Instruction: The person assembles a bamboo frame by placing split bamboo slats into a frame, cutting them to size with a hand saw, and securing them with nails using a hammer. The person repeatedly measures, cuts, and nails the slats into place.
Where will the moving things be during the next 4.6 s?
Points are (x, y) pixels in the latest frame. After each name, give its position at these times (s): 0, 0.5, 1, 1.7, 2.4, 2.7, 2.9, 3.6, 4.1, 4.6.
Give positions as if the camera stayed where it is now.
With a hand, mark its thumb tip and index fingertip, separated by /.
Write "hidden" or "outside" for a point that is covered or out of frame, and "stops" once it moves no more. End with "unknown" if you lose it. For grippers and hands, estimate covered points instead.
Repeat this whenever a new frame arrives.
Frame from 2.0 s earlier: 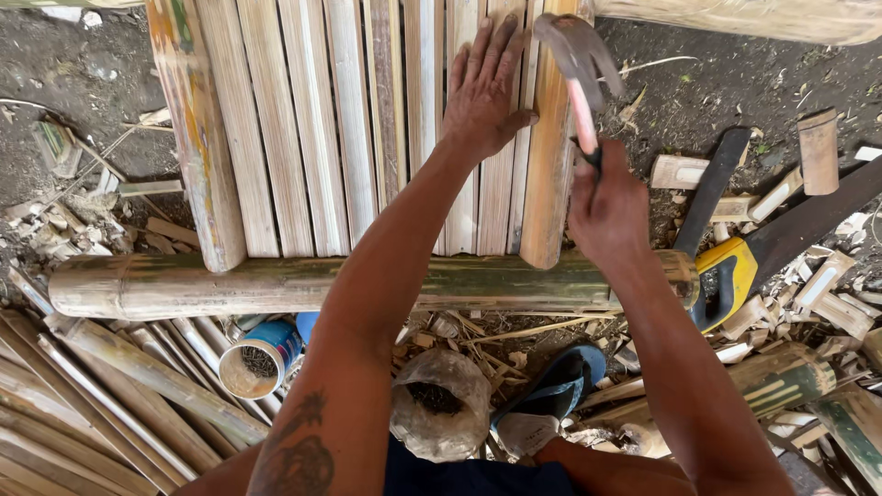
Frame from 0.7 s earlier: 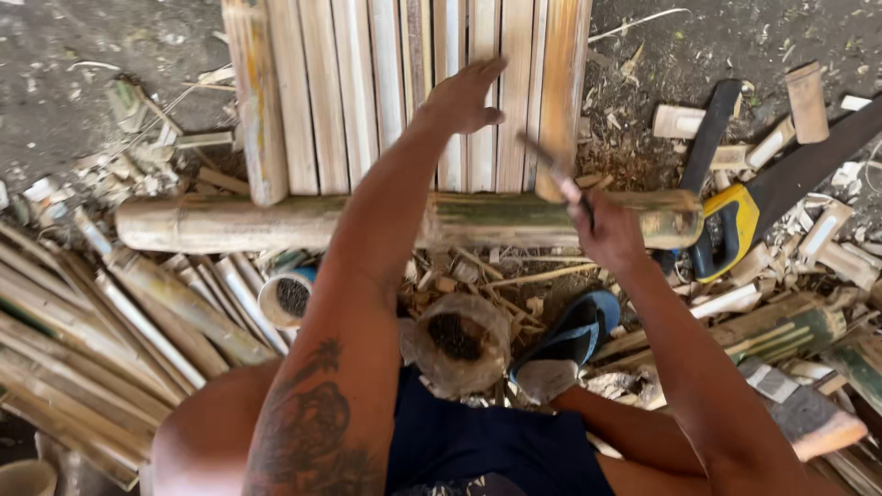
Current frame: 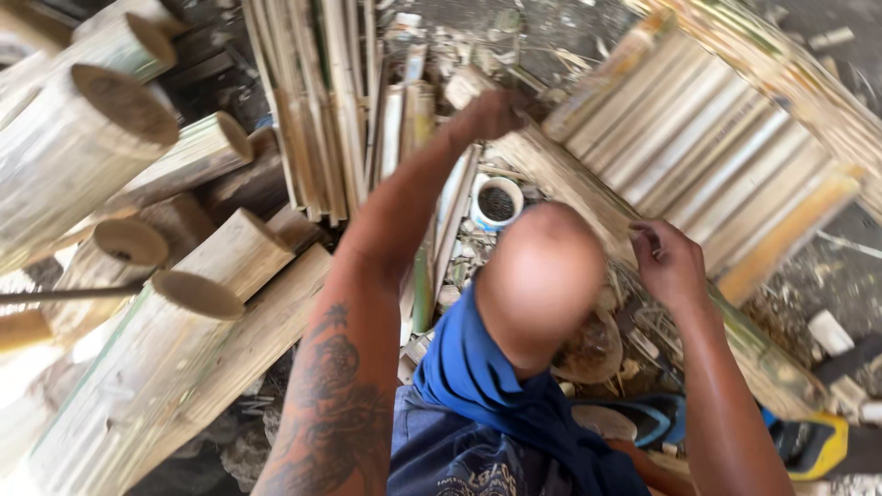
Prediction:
machete with blue handle: (841, 365) (841, 365) (841, 365) (841, 365) (835, 383) (828, 398) (849, 429) (801, 386) (848, 404) (783, 360)
green bamboo slat: (422, 220) (422, 220) (412, 198) (473, 66) outside (831, 376) (804, 372) (797, 375) (809, 239) (812, 307)
left hand: (525, 120)/(527, 102) (425, 231)/(440, 207) (429, 229)/(446, 220) (482, 102)/(499, 104) (790, 352)/(811, 336) (740, 357)/(763, 348) (725, 354)/(739, 343) (723, 360)/(731, 347) (781, 309)/(819, 330) (741, 293)/(779, 287)
right hand: (634, 236)/(634, 225) (563, 227)/(565, 208) (566, 229)/(568, 217) (643, 246)/(643, 245) (765, 417)/(798, 432) (782, 435)/(806, 459) (810, 456)/(812, 465) (764, 418)/(778, 426) (821, 439)/(836, 447) (757, 406)/(772, 413)

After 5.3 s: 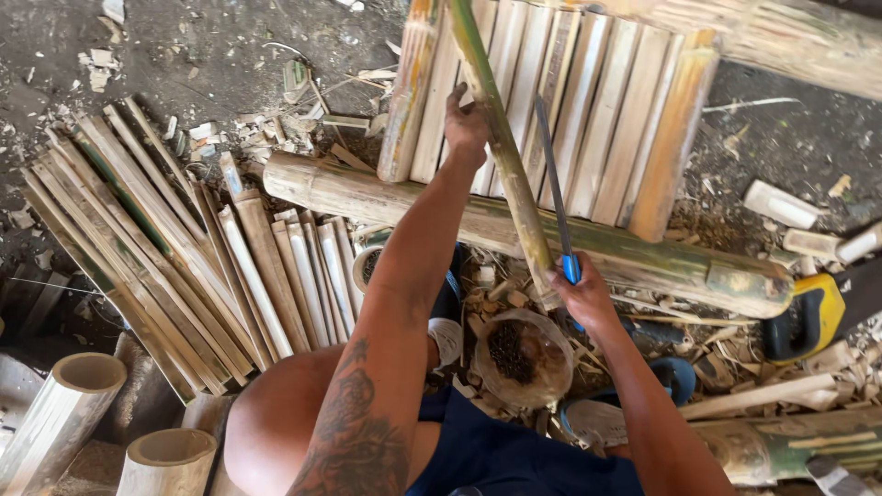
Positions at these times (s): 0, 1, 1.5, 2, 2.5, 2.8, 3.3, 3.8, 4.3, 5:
machete with blue handle: (557, 200) (581, 191) (585, 232) (583, 228) (655, 252) (779, 241) (809, 272) (754, 251) (750, 257) (732, 229)
green bamboo slat: (499, 138) (501, 153) (496, 149) (498, 149) (504, 153) (584, 189) (694, 307) (702, 318) (697, 332) (577, 219)
left hand: (486, 100)/(466, 85) (488, 171)/(521, 149) (490, 184)/(522, 151) (488, 181)/(519, 150) (485, 154)/(524, 149) (574, 209)/(607, 186) (696, 318)/(684, 296) (707, 326)/(691, 300) (700, 329)/(690, 303) (596, 240)/(615, 216)
right hand: (548, 272)/(559, 266) (596, 262)/(604, 250) (636, 257)/(636, 246) (619, 242)/(633, 240) (716, 286)/(707, 273) (779, 322)/(809, 309) (762, 344)/(792, 337) (740, 315)/(763, 313) (747, 312)/(771, 311) (733, 293)/(765, 277)

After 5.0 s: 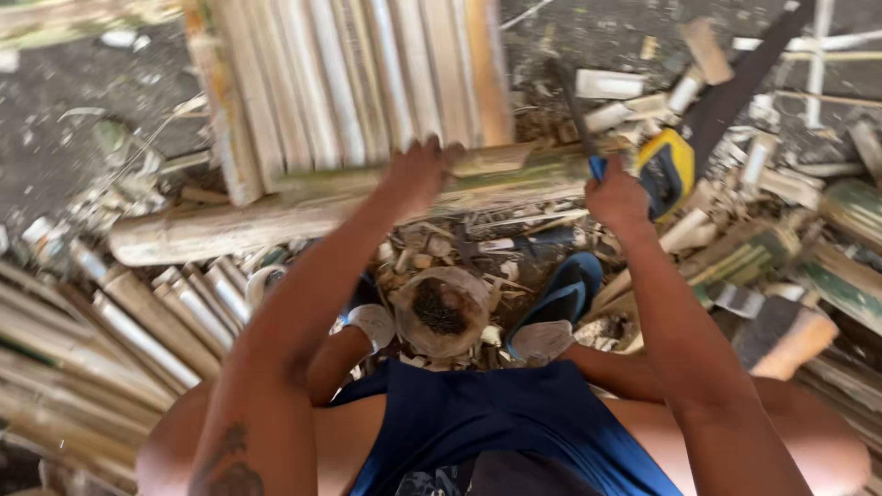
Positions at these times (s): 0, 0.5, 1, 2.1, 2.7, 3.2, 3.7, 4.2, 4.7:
claw hammer: (503, 245) (503, 245) (503, 245) (499, 243) (445, 181) (430, 170) (427, 169) (427, 175) (430, 196)
machete with blue handle: (580, 124) (607, 137) stops
green bamboo slat: (420, 168) (302, 80) (313, 91) (331, 110) (328, 102) (333, 99) (335, 98) (340, 99) (344, 100)
left hand: (453, 181)/(463, 151) (336, 120)/(353, 115) (306, 120)/(329, 96) (278, 280)/(273, 266) (403, 170)/(401, 165) (402, 173)/(400, 167) (395, 172)/(389, 138) (382, 181)/(391, 131) (379, 175)/(390, 127)
right hand: (595, 182)/(615, 157) (389, 172)/(393, 141) (388, 167)/(392, 144) (492, 247)/(486, 225) (461, 215)/(456, 170) (436, 202)/(423, 154) (438, 201)/(425, 150) (436, 203)/(426, 157) (443, 218)/(423, 172)

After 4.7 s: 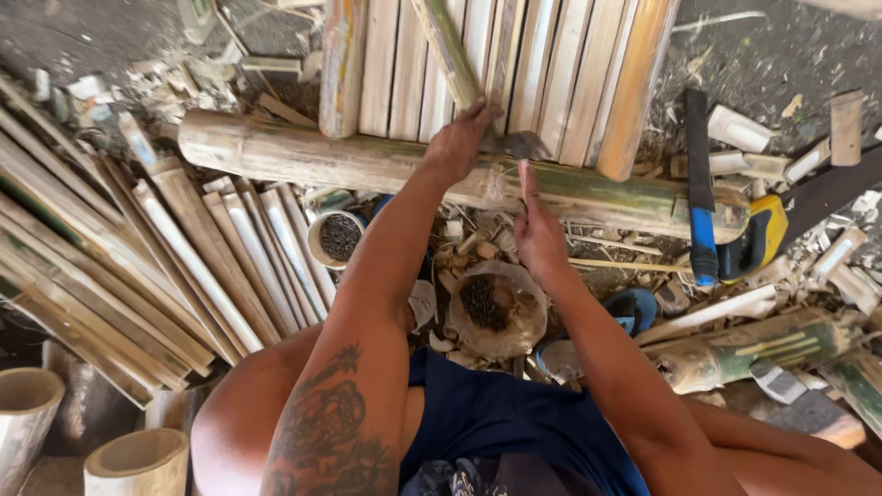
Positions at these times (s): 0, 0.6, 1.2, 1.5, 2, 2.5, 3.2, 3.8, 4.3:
claw hammer: (526, 186) (491, 193) (472, 86) outside outside outside outside outside outside
green bamboo slat: (449, 55) (448, 31) (448, 31) (448, 31) (441, 32) (439, 27) (430, 16) (432, 21) outside
left hand: (468, 145)/(499, 100) (353, 238)/(355, 237) (357, 196)/(364, 194) outside outside outside outside outside (353, 190)/(357, 195)
right hand: (526, 211)/(534, 161) (491, 220)/(496, 174) (479, 122)/(478, 64) (431, 4)/outside (437, 6)/outside outside outside outside (452, 39)/outside

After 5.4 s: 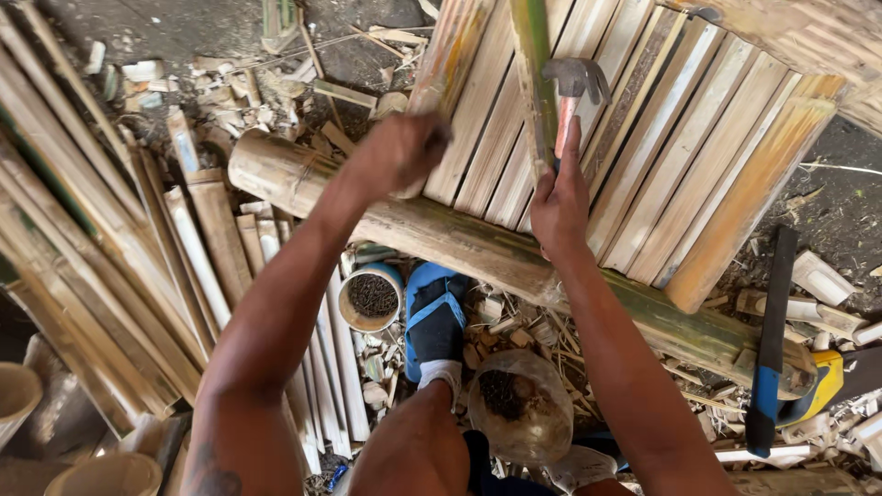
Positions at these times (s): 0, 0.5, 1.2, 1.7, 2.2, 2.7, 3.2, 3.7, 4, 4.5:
claw hammer: (566, 130) (594, 60) (603, 37) (570, 25) (569, 32) (517, 181) (472, 191) stops
pale tan bamboo slat: hidden hidden hidden hidden hidden hidden hidden hidden (299, 398) (278, 306)
left hand: (441, 135)/(442, 146) outside (536, 27)/outside (535, 27)/outside (531, 26)/outside (456, 63)/(454, 37) (309, 349)/(309, 335) (301, 377)/(291, 365) (283, 379)/(283, 370) (301, 293)/(304, 277)
right hand: (551, 167)/(583, 119) (586, 93)/(605, 35) (579, 60)/outside (568, 67)/(589, 0) (568, 71)/(585, 2) (516, 219)/(525, 184) (416, 345)/(403, 325) (435, 390)/(429, 361) (467, 396)/(460, 366) (536, 398)/(540, 364)

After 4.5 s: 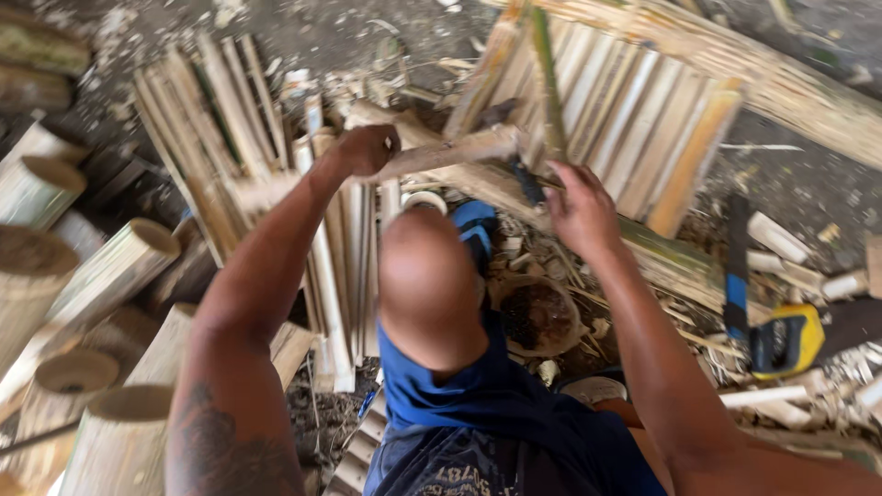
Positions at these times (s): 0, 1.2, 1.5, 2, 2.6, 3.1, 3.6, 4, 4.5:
machete with blue handle: (737, 276) (737, 276) (783, 288) outside outside (875, 277) (761, 262) (669, 166) (626, 141)
pale tan bamboo slat: (379, 165) (607, 131) (700, 248) (685, 273) (683, 275) (678, 276) (643, 219) (557, 139) (598, 101)
left hand: (396, 154)/(397, 149) (642, 103)/(610, 76) (712, 252)/(713, 239) (676, 279)/(681, 270) (664, 281)/(679, 268) (663, 282)/(672, 271) (640, 230)/(639, 207) (575, 147)/(549, 127) (593, 97)/(601, 68)
right hand: (547, 192)/(550, 163) (688, 236)/(707, 220) (759, 302)/(788, 300) (842, 321)/(880, 325) (824, 328)/(854, 336) (811, 322)/(833, 323) (719, 304)/(745, 304) (643, 235)/(653, 238) (616, 201)/(625, 195)

